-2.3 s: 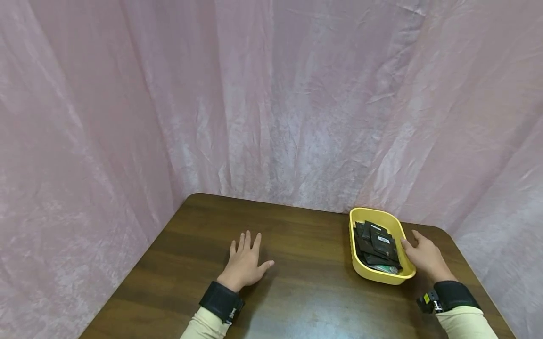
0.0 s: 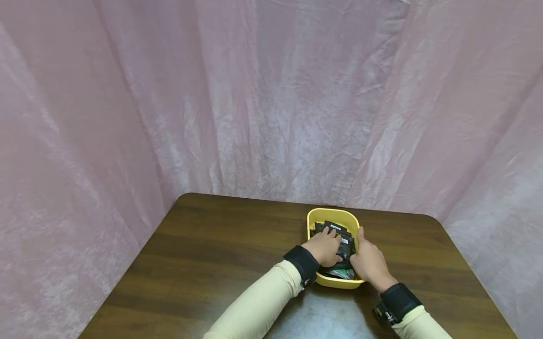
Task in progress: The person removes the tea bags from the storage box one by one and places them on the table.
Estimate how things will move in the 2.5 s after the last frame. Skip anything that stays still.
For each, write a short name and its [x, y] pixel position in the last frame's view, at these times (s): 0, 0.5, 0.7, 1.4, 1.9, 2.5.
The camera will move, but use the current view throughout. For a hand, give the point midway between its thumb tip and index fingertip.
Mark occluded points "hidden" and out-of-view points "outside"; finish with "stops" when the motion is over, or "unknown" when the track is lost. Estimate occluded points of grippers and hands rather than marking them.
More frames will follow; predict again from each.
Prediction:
left hand: [339, 247] [338, 255] [339, 260] [344, 256] [338, 245] [285, 221]

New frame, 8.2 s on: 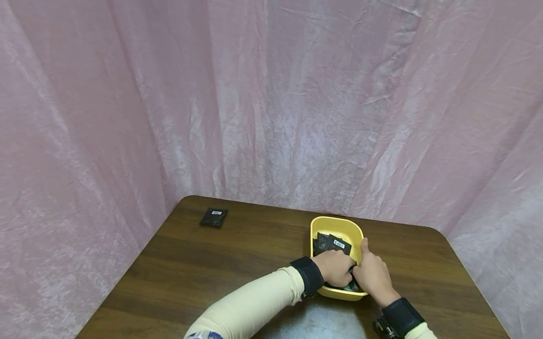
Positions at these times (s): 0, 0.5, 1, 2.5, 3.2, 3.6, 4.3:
left hand: [345, 273] [341, 269] [340, 261] [250, 231] [245, 224] stops

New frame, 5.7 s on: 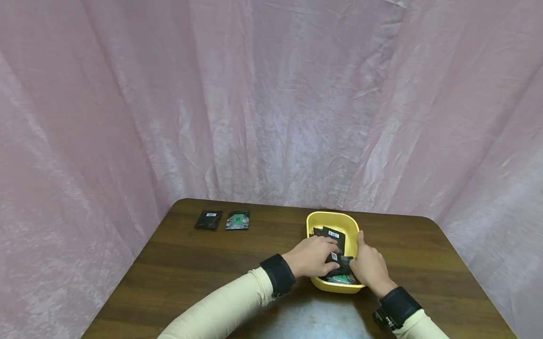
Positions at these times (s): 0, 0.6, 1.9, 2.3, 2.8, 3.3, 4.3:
black tea bag with red print and white label: [333, 257] [336, 259] [335, 259] [335, 255] [323, 233] [285, 219] [270, 227]
left hand: [335, 258] [333, 270] [337, 262] [333, 253] [321, 232] [285, 220] [279, 234]

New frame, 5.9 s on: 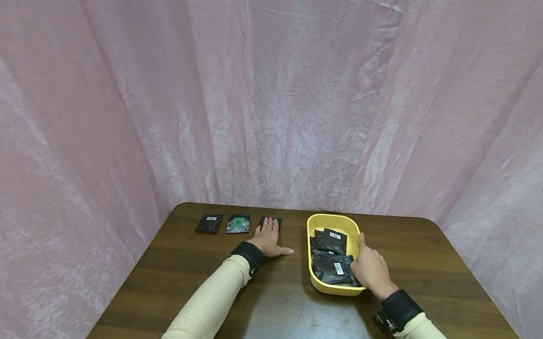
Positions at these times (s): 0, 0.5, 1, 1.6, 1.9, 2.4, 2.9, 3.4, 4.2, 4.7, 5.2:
black tea bag with white label: [333, 268] [333, 268] [333, 268] [338, 266] [338, 262] [338, 258] [340, 255] [333, 236] [299, 219] [294, 226] [299, 233]
left hand: [282, 233] [307, 218] [338, 262] [329, 273] [330, 267] [331, 264] [333, 261] [329, 242] [295, 224] [289, 229] [296, 237]

